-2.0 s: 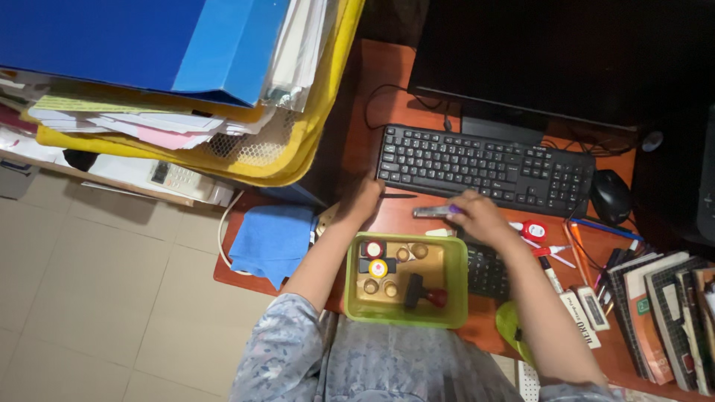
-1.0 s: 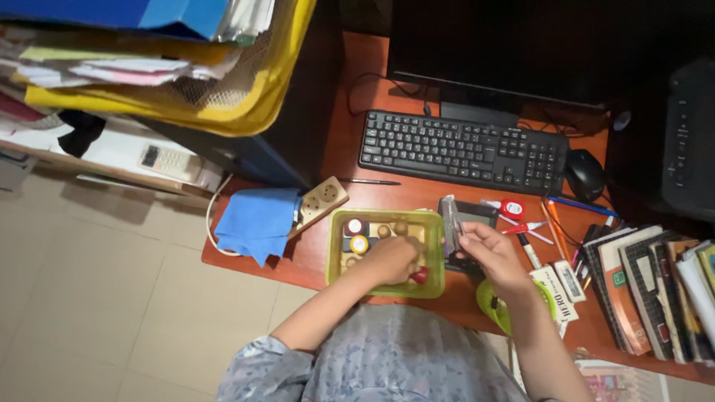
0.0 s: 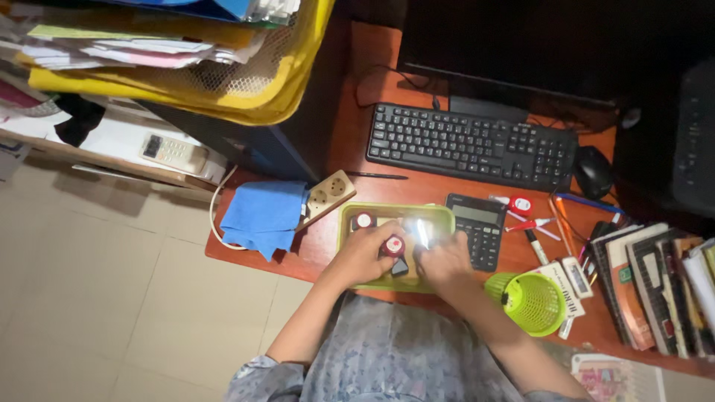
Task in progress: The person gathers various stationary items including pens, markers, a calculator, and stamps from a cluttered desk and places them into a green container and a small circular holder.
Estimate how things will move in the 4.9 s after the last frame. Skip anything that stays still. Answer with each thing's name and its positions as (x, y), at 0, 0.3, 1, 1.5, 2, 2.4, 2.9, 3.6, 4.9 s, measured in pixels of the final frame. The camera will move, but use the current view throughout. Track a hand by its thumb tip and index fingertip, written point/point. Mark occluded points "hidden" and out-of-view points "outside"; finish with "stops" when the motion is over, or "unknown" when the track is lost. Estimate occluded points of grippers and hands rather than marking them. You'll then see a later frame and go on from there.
red-handled stamp with black base: (394, 248) (386, 249) (414, 247) (399, 249) (398, 245) (396, 241) (401, 240) (413, 237) (413, 230)
left hand: (393, 257)/(401, 237) (387, 260)/(394, 238) (419, 263)/(417, 229) (372, 258)/(372, 241) (364, 237)/(358, 220) (346, 233)/(337, 209) (345, 230)/(341, 207) (346, 226)/(342, 204) (344, 212)/(343, 193)
right hand: (421, 256)/(422, 254) (420, 255)/(425, 252) (414, 259)/(415, 234) (405, 262)/(394, 242) (406, 256)/(398, 245) (407, 250)/(402, 242) (412, 252)/(403, 245) (423, 243)/(415, 227) (449, 262)/(445, 239)

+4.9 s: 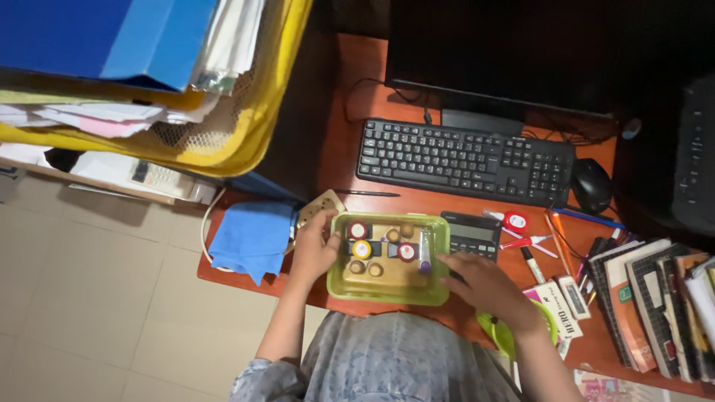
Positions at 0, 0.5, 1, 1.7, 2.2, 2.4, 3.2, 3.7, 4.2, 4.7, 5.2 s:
thin black pen: (370, 193) (375, 194) (389, 170) (434, 203) (475, 240) (486, 263) (500, 311) (491, 316) stops
round green mesh pen holder: (516, 329) (516, 329) (517, 321) (513, 319) (524, 317) (527, 303) (510, 313) (503, 319) (497, 317) stops
black tool with silver tip: hidden hidden hidden hidden hidden hidden (703, 305) (703, 305) (703, 305) (685, 278) outside
left hand: (337, 231)/(335, 211) (360, 194)/(362, 191) (368, 184)/(366, 179) (432, 218)/(433, 208) (466, 269)/(468, 249) (481, 292)/(485, 268) (491, 338)/(499, 329) (500, 330)/(496, 317) (490, 305)/(487, 287) (491, 292)/(490, 276) (512, 290)/(505, 275)
right hand: (444, 280)/(440, 255) (512, 282)/(519, 254) (535, 309)/(535, 303) (526, 302)/(527, 294) (542, 299)/(538, 300) (546, 293)/(547, 289) (535, 299)/(533, 294) (527, 308)/(525, 295) (595, 296)/(591, 288) (563, 268)/(568, 273) (635, 283)/(619, 283)

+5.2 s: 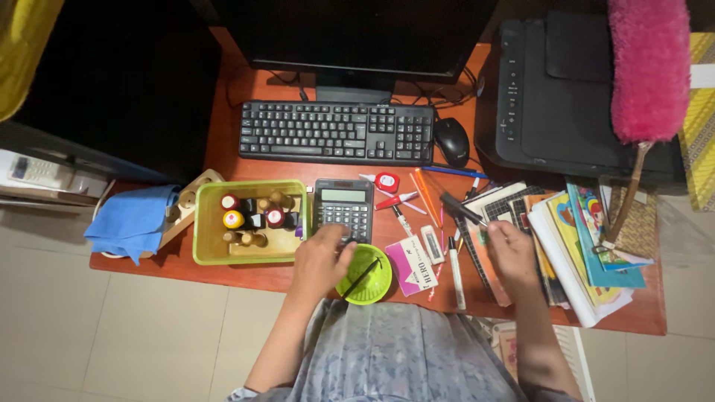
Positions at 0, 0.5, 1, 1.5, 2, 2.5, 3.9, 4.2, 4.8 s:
black tool with silver tip: (465, 211) (454, 291) (423, 340) (316, 387) outside outside (0, 234) outside hidden
pink and white stamp pad box: (410, 266) (410, 266) (410, 266) (410, 266) (400, 265) (450, 238) (142, 193) (103, 168) (105, 159)
left hand: (355, 243)/(347, 230) (432, 289)/(431, 278) (409, 325)/(409, 311) (343, 347)/(357, 327) (312, 342)/(327, 325) (311, 315)/(316, 317) (87, 216)/(96, 214) (70, 173)/(56, 163) (52, 152)/(33, 150)
right hand: (491, 229)/(482, 232) (445, 259)/(443, 266) (434, 271)/(434, 278) (450, 291)/(449, 291) (410, 275)/(422, 272) (467, 254)/(475, 236) (231, 227)/(221, 218) (201, 209)/(192, 201) (196, 217)/(189, 206)

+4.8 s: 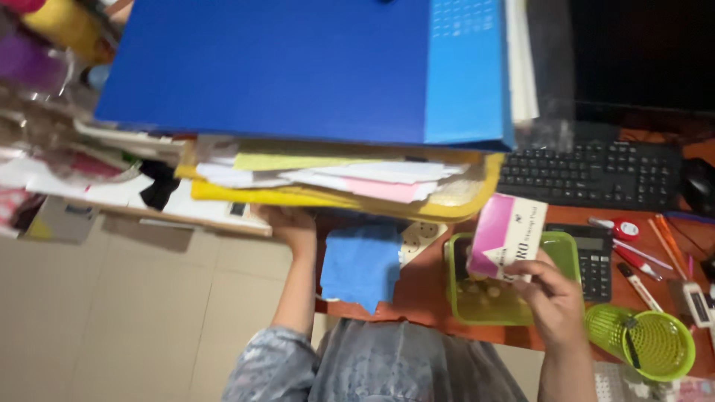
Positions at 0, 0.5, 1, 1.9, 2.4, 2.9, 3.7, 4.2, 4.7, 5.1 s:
pink and white stamp pad box: (507, 238) (544, 271) (664, 298) (632, 291) (555, 313) (521, 324) (509, 313) (502, 307) stops
left hand: (289, 191)/(268, 188) (508, 291)/(497, 233) (606, 279)/(615, 256) (561, 292)/(565, 258) (510, 317)/(520, 300) (494, 329)/(496, 317) (576, 318)/(575, 302) (671, 326)/(667, 302) (661, 316)/(661, 308) (647, 309)/(650, 306)
right hand: (518, 286)/(509, 273) (559, 307)/(570, 252) (683, 303)/(680, 281) (660, 304)/(668, 270) (586, 311)/(581, 290) (546, 331)/(540, 313) (613, 311)/(594, 287) outside (693, 305)/(698, 280) outside

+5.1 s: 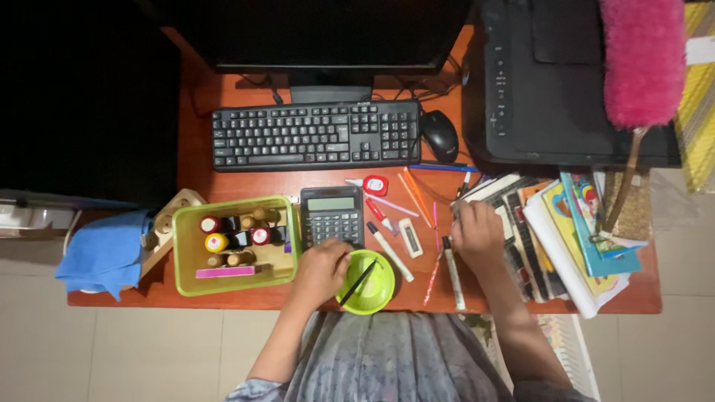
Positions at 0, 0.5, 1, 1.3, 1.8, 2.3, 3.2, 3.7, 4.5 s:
round green mesh pen holder: (364, 281) (370, 282) (368, 276) (369, 276) (369, 281) (376, 281) (379, 283) stops
white marker with black cap: (454, 274) (454, 274) (454, 274) (454, 274) (454, 274) (454, 274) (445, 239) (411, 257) (421, 261)
stack of notebooks: (533, 238) (553, 237) (539, 240) stops
long blue pen: (442, 168) (442, 168) (442, 168) (442, 168) (442, 168) (387, 181) (387, 175) stops
bunch of assorted pens: (463, 192) (463, 192) (455, 195) (409, 200) (412, 210) (413, 216) (419, 205) stops
left hand: (347, 257)/(350, 254) (351, 256)/(353, 252) (347, 252)/(349, 248) (345, 253)/(347, 250) (345, 259)/(347, 256) (350, 261)/(349, 255) (354, 264)/(352, 259) (377, 258)/(373, 236) (372, 326)/(383, 304)
right hand: (459, 218)/(460, 199) (497, 207)/(497, 193) (444, 210)/(465, 194) (410, 227)/(417, 195) (443, 179)/(441, 168) (427, 202)/(425, 201) (442, 226)/(438, 220) (423, 256)/(412, 247) (436, 261)/(431, 256)

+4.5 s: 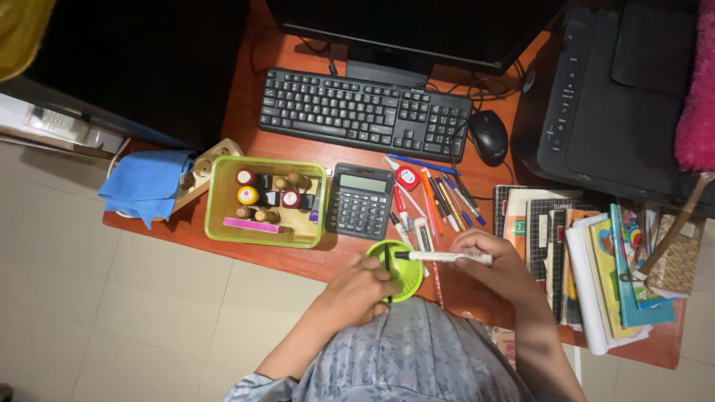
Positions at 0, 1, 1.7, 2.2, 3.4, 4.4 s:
white marker with black cap: (445, 257) (404, 248) (397, 258) (395, 256) hidden (410, 267)
small white box with dark stripe: (423, 236) hidden (425, 235) (436, 223) (355, 232) (276, 221)
left hand: (381, 310)/(396, 291) (399, 257)/(393, 251) (402, 257)/(408, 235) (398, 258)/(394, 234) (314, 251)/(309, 232) (258, 233)/(257, 206)
right hand: (459, 261)/(455, 255) (411, 249)/(403, 229) (429, 255)/(434, 232) (446, 237)/(444, 219) (373, 241)/(373, 218) (301, 231)/(307, 221)

